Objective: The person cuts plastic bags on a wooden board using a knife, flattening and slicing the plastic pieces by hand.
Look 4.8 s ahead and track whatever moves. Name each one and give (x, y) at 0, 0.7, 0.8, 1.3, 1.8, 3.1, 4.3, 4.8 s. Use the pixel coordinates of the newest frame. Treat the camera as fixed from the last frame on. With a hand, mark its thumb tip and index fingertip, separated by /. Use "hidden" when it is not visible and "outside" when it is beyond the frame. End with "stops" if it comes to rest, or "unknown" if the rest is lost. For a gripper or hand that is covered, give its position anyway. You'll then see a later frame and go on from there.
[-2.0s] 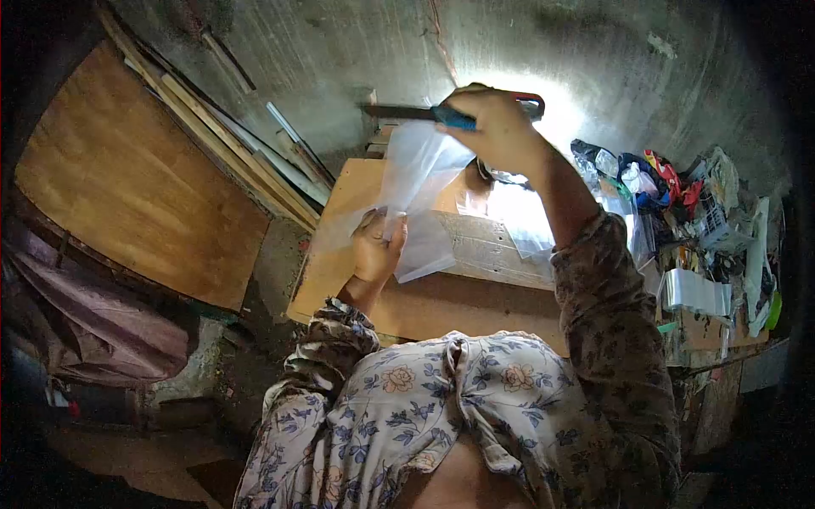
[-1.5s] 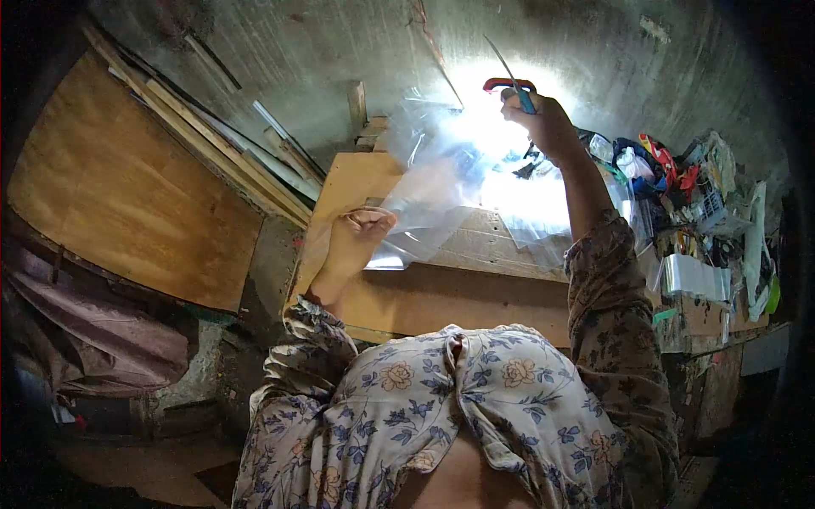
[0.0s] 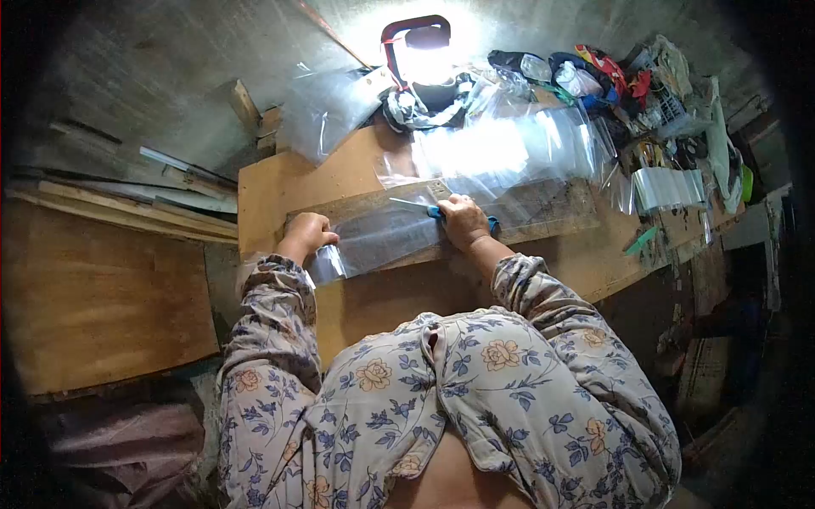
knife with blue handle: (433, 211) (432, 204) (440, 205) (479, 271) (453, 239) (457, 173) (480, 249) (376, 181)
long clear plastic strip: (379, 237) (354, 242) (351, 241) (350, 243) (348, 237) (373, 235) (351, 241) (331, 267)
left hand: (337, 241)/(325, 236) (446, 242)/(436, 219) (439, 238)/(435, 216) (433, 232)/(443, 214) (434, 235)/(439, 204) (381, 244)/(362, 216) (238, 215)/(255, 195) (289, 250)/(328, 240)
right hand: (447, 209)/(441, 210) (456, 224)/(434, 187) (452, 225)/(448, 186) (490, 289)/(490, 269) (461, 254)/(462, 240) (444, 180)/(453, 172) (476, 240)/(473, 241) (354, 231)/(348, 202)

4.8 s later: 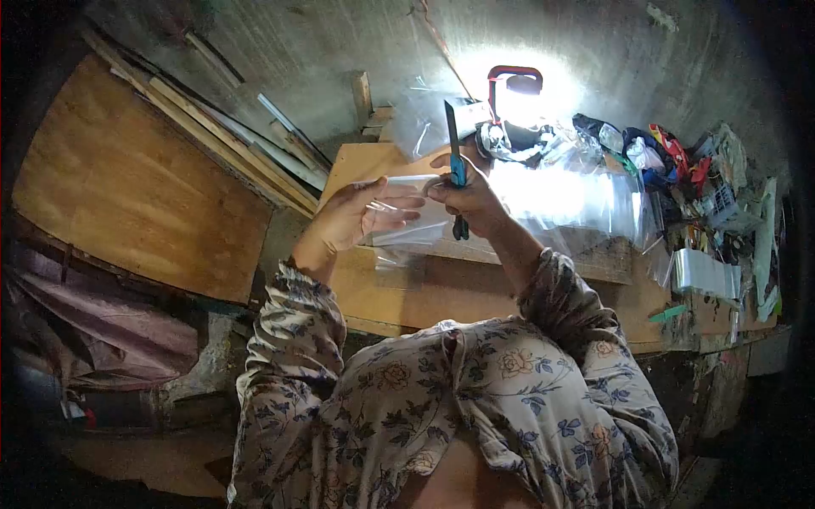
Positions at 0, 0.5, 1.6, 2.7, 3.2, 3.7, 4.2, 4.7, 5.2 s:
knife with blue handle: (457, 163) (470, 184) (406, 109) (516, 209) (495, 229) (495, 227) (518, 259) (506, 276) (508, 249)
long clear plastic strip: (405, 210) (399, 225) (384, 187) (442, 229) (436, 231) (420, 229) (415, 224) stops
left hand: (383, 180)/(410, 190) (375, 209)/(374, 202) (380, 212)/(377, 204) (396, 213)/(391, 214) (403, 218)/(396, 212) (496, 261)/(497, 239) (488, 247)/(500, 233) (485, 247)/(500, 231) (486, 247)/(499, 223)
right hand: (431, 191)/(432, 173) (430, 205)/(438, 188) (406, 126)/(416, 109) (505, 212)/(505, 215) (499, 234)/(499, 228) (503, 238)/(499, 210) (511, 274)/(528, 247) (506, 291)/(513, 276) (511, 261)/(515, 249)

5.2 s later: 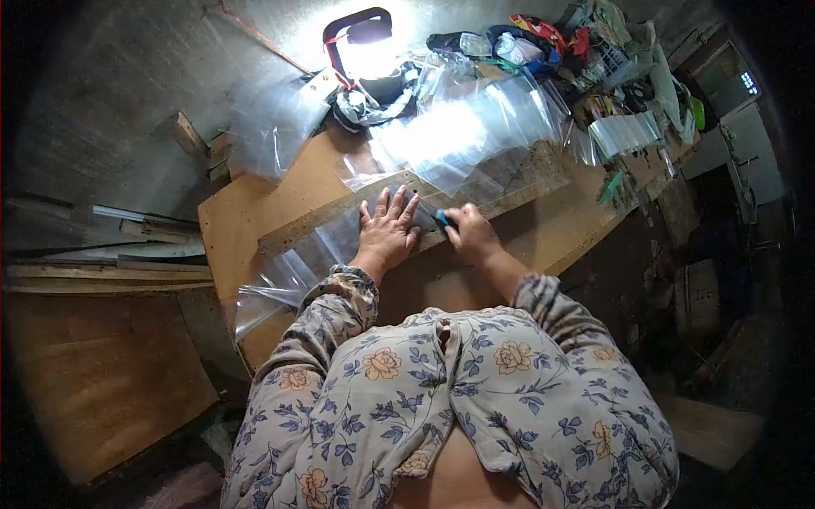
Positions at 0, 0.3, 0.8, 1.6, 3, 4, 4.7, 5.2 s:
knife with blue handle: (439, 218) (398, 193) (507, 112) (361, 202) (427, 181) (371, 139) (449, 84) (427, 161)
long clear plastic strip: (325, 246) (324, 250) (337, 248) (301, 284) (367, 272) (345, 248) (371, 250) (362, 249)
left hand: (415, 229)/(414, 196) (400, 221)/(387, 187) (358, 256)/(334, 226) (259, 328)/(303, 308) (361, 266)/(349, 260) (352, 262)/(338, 253) (312, 286)/(315, 287) (307, 288)/(299, 287)
right hand: (449, 228)/(446, 213) (398, 209)/(408, 193) (504, 118)/(506, 114) (366, 213)/(361, 203) (394, 224)/(389, 204) (381, 161)/(386, 132) (439, 113)/(435, 112) (413, 173)/(415, 176)

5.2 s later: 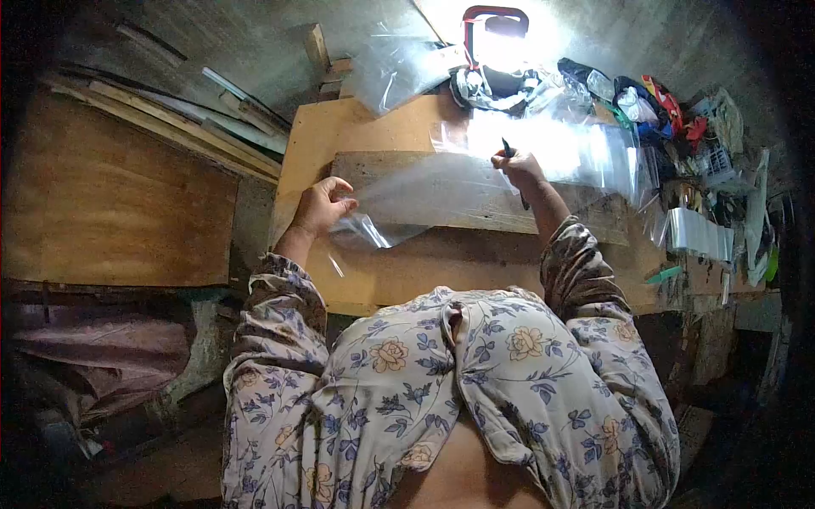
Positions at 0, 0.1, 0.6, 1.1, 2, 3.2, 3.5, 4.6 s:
knife with blue handle: (508, 153) (497, 157) (462, 176) (469, 181) (500, 210) (490, 226) (490, 214) (629, 143)
long clear plastic strip: (418, 195) (411, 199) (402, 200) (392, 201) (378, 198) (376, 196) (377, 196) (389, 202)
left hand: (356, 201)/(349, 198) (352, 204)/(348, 200) (346, 202)/(338, 200) (400, 191)/(398, 191) (463, 199)/(468, 177) (460, 202)/(469, 179) (461, 203)/(466, 176) (412, 212)/(397, 180)
right hand: (491, 156)/(493, 161) (482, 164)/(486, 167) (475, 180)/(472, 179) (474, 189)/(464, 170) (493, 229)/(506, 202) (496, 247)/(498, 226) (496, 232)/(496, 212) (618, 145)/(626, 146)

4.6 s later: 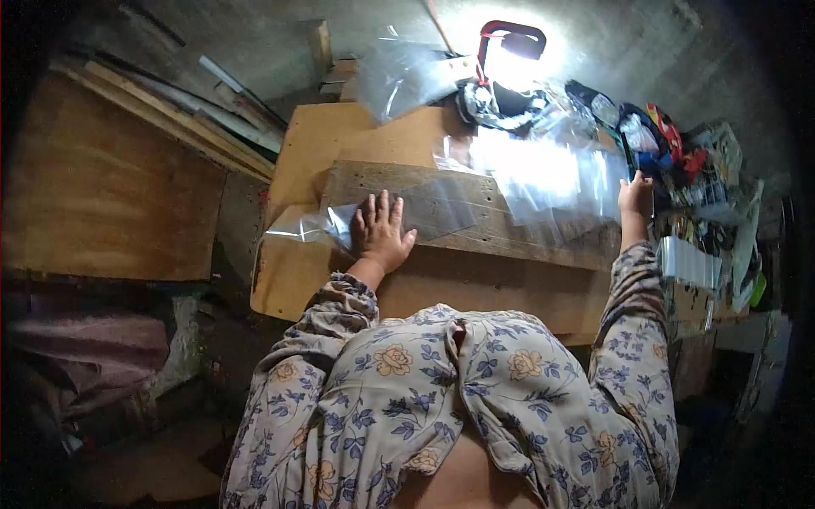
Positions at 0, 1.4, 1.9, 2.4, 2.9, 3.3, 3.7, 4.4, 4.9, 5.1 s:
knife with blue handle: (632, 174) (532, 172) (470, 207) (444, 216) (456, 210) (425, 214) (397, 216) (431, 30) (521, 128) (521, 176)
long clear plastic strip: (388, 219) (430, 215) (398, 255) (381, 268) (377, 258) (386, 264) (383, 264) (344, 199) (401, 213) (418, 225)
left hand: (411, 231)/(397, 197) (391, 168)/(442, 169) (393, 244)/(392, 218) (357, 256)/(374, 239) (359, 259)/(356, 252) (368, 245)/(363, 238) (364, 238)/(359, 227) (326, 237)/(325, 232) (338, 221)/(330, 210) (355, 215)/(349, 214)
right hand: (620, 175)/(628, 176) (495, 202)/(492, 177) (432, 225)/(434, 197) (407, 241)/(409, 204) (414, 237)/(415, 208) (421, 221)/(423, 196) (401, 229)/(401, 206) (409, 57)/(426, 50) (498, 140)/(493, 140) (504, 179)/(499, 182)

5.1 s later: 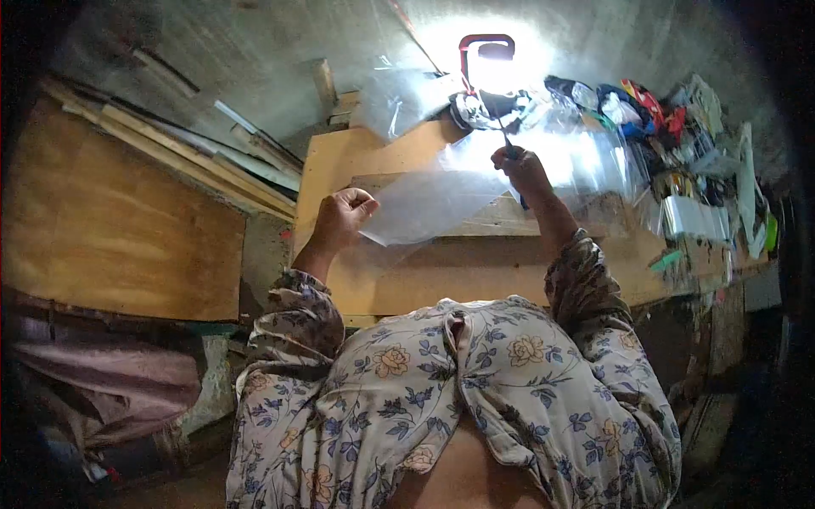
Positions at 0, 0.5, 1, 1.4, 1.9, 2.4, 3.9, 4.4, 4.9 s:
knife with blue handle: (511, 151) (474, 198) (481, 209) (477, 198) (497, 263) (483, 238) (579, 179) (495, 170) (425, 195)
long clear plastic strip: (430, 206) (420, 214) (411, 211) (391, 210) (389, 212) (387, 209) (421, 208) (415, 201) (378, 206)
left hand: (376, 203)/(371, 204) (386, 202)/(380, 198) (401, 197)/(399, 196) (475, 232)/(473, 212) (468, 222)/(480, 208) (468, 227)/(480, 204) unknown
right hand: (497, 157)/(494, 161) (480, 206)/(482, 202) (486, 229)/(481, 199) (489, 227)/(480, 184) (497, 286)/(508, 261) (483, 255)/(490, 237) (565, 184)/(570, 180) (477, 176)/(500, 168) (435, 204)/(432, 196)

